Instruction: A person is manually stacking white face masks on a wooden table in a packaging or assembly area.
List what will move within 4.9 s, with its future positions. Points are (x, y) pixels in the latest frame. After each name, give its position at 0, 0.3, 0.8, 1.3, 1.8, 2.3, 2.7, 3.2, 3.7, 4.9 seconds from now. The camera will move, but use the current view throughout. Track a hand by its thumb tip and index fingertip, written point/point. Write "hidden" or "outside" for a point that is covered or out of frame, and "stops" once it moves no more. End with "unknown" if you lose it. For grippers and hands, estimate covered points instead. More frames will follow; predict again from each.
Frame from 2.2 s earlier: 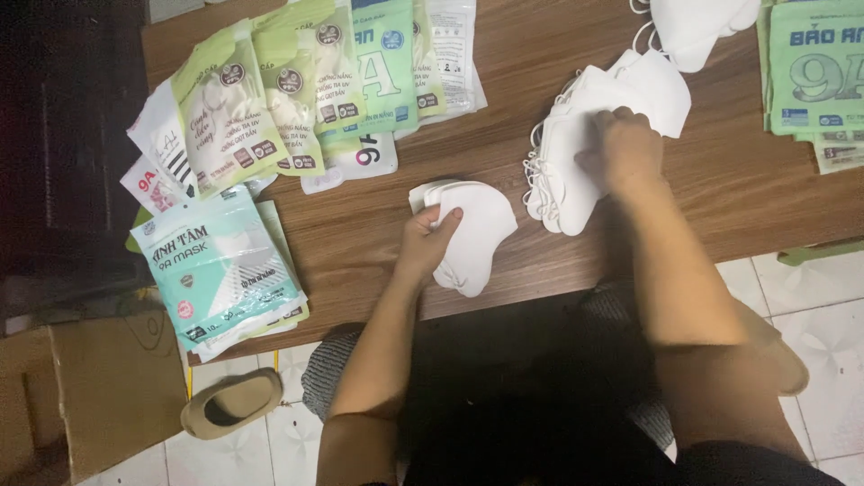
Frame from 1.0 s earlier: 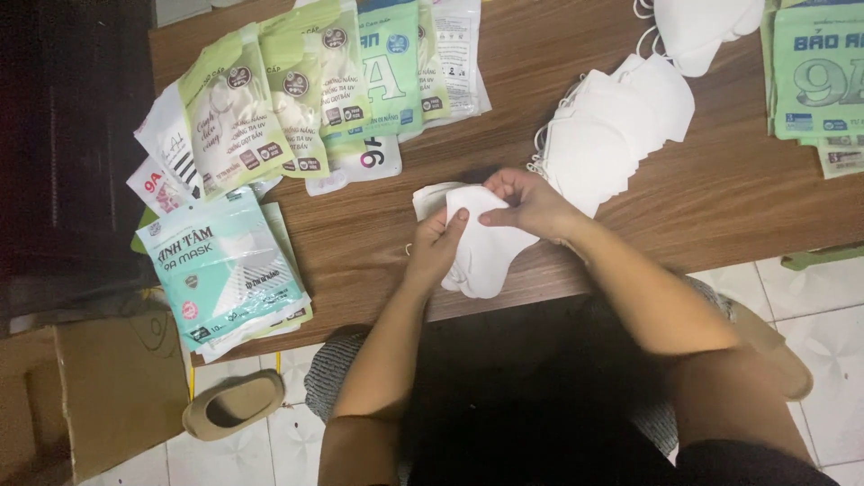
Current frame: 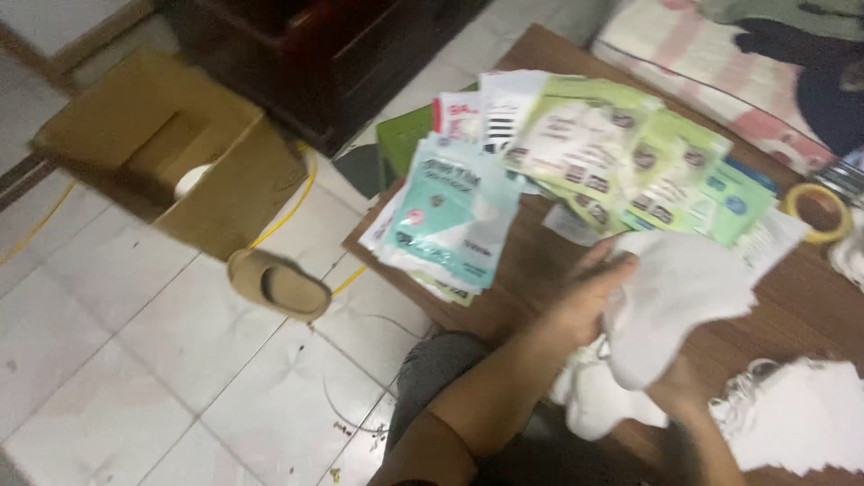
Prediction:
stack of white face masks: (603, 394) (720, 404) (687, 290) (687, 290) hidden hidden hidden hidden hidden hidden
white face mask: (671, 297) (666, 311) (578, 268) (507, 251) (505, 252) hidden hidden hidden hidden hidden
white face mask: hidden hidden hidden (622, 239) (588, 261) (532, 276) (525, 268) (526, 269) hidden hidden
white face mask: hidden hidden hidden hidden hidden hidden (616, 244) (618, 244) (570, 285) (533, 278)
left hand: (632, 256)/(630, 231) (639, 269)/(653, 246) (562, 247)/(569, 234) (489, 231)/(491, 219) (503, 241)/(500, 231) (512, 249)/(513, 248) (504, 242)/(507, 240) stops
right hand: (636, 360)/(652, 345) (724, 387)/(764, 357) (736, 254)/(769, 238) (630, 224)/(651, 189) (593, 238)/(595, 231) (554, 245)/(556, 233) (623, 228)/(636, 196) (626, 227)/(636, 194) (573, 243)/(572, 232) (619, 232)/(626, 200)

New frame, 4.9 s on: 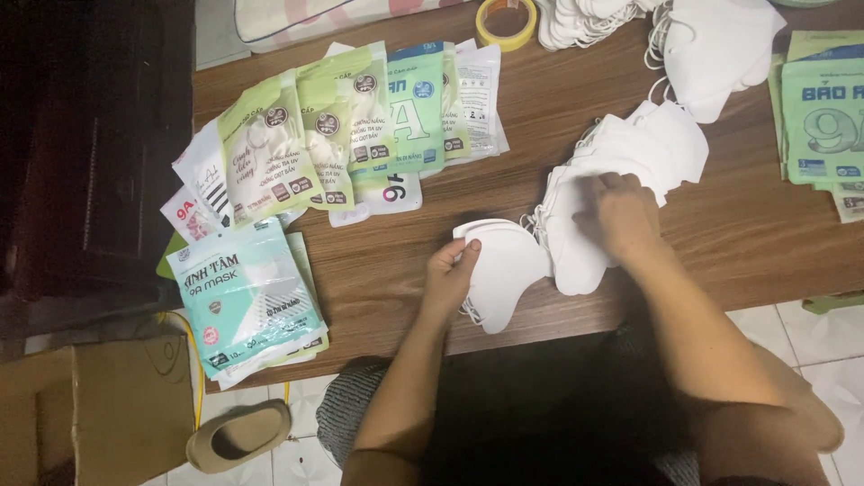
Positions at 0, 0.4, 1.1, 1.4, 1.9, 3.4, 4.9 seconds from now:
white face mask: (579, 236) (579, 236) (516, 278) stops
left hand: (472, 244)/(479, 242) (474, 244)/(479, 243) (489, 247)/(496, 249) (496, 251)/(500, 250) (485, 247)/(489, 245) stops
right hand: (583, 218)/(586, 186) (583, 216)/(587, 186) (514, 248)/(509, 243) (508, 253)/(504, 247) (581, 217)/(585, 188) (589, 209)/(585, 185) (582, 216)/(589, 184)

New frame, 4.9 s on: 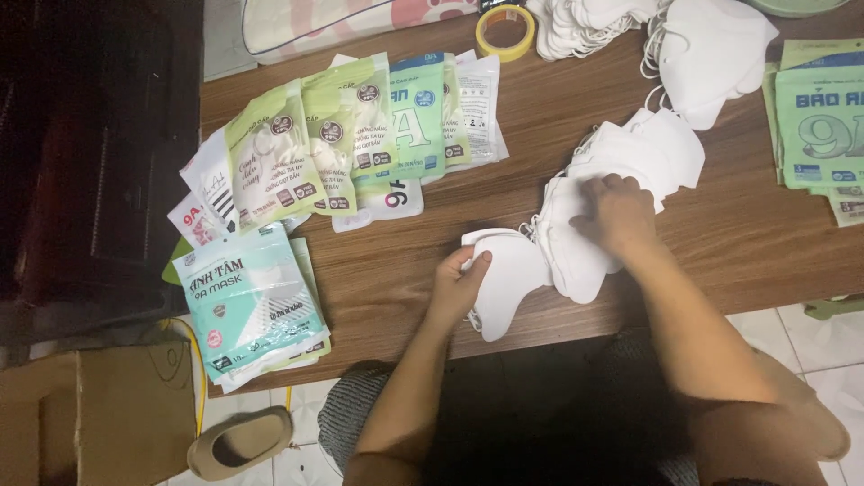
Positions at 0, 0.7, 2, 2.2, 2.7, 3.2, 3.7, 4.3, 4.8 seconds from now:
white face mask: (578, 243) (578, 242) (519, 286) (515, 284) (510, 282) (504, 279) (493, 275) hidden hidden
white face mask: hidden hidden hidden hidden (570, 242) (569, 241) (566, 243) (518, 291) (511, 286)
left hand: (486, 253)/(490, 250) (486, 253)/(489, 251) (496, 255)/(500, 252) (493, 256)/(494, 252) (482, 256)/(475, 232) (474, 259)/(490, 245) (469, 254)/(480, 241) (498, 258)/(499, 258) (489, 253)/(492, 254)
right hand: (581, 220)/(587, 189) (577, 221)/(580, 205) (514, 252)/(512, 245) (519, 243)/(517, 233) (574, 229)/(576, 194) (580, 225)/(579, 194) (574, 217)/(569, 211) (519, 251)/(513, 243) (580, 228)/(584, 191)

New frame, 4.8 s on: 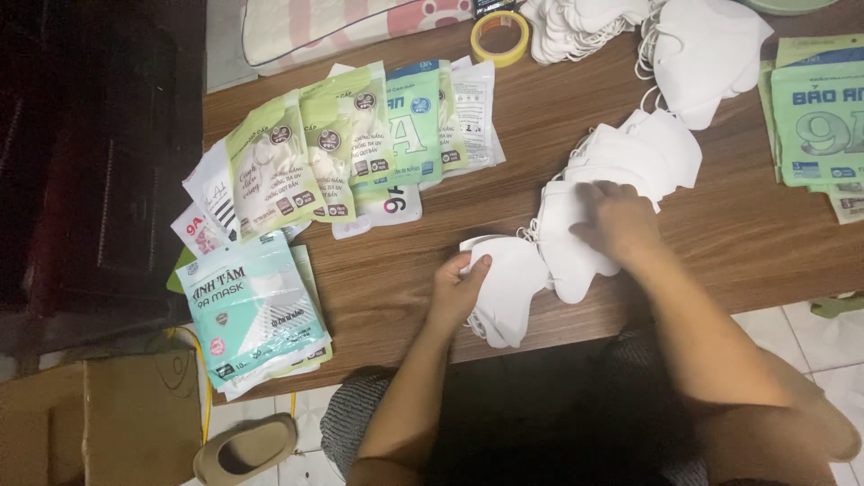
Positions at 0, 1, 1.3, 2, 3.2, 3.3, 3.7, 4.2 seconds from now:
white face mask: (571, 243) (567, 235) (543, 277) (510, 290) stops
right hand: (578, 229)/(582, 192) (578, 199)/(583, 190) (541, 232)/(542, 224) (542, 229)/(544, 211) (579, 229)/(579, 189) stops

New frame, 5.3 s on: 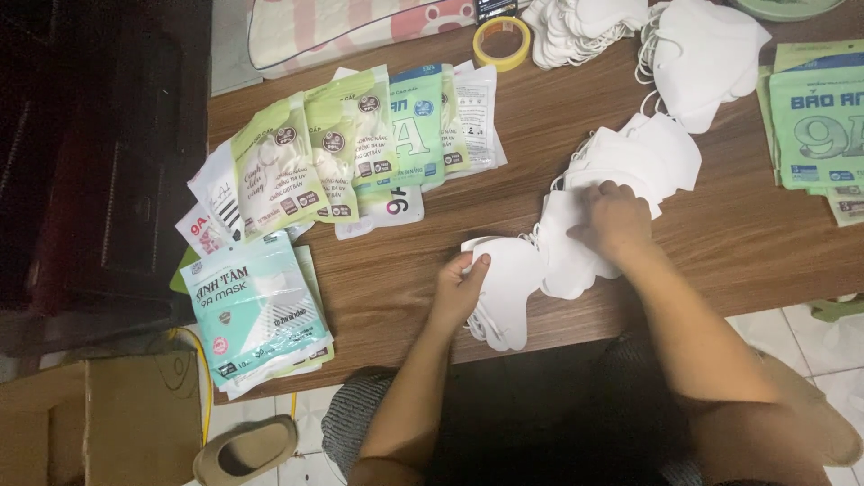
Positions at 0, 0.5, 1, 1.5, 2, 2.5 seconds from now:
white face mask: (568, 244) (568, 244) (561, 250) (515, 279) stops
left hand: (487, 256)/(493, 257) (487, 255)/(492, 257) (471, 248)/(475, 250) (478, 251)/(496, 257) (485, 253)/(494, 257) (497, 263)/(502, 244)
right hand: (579, 232)/(588, 199) (575, 227)/(579, 217) (566, 231)/(568, 211) (510, 260)/(511, 242) (506, 253)/(507, 222) (510, 246)/(505, 222)

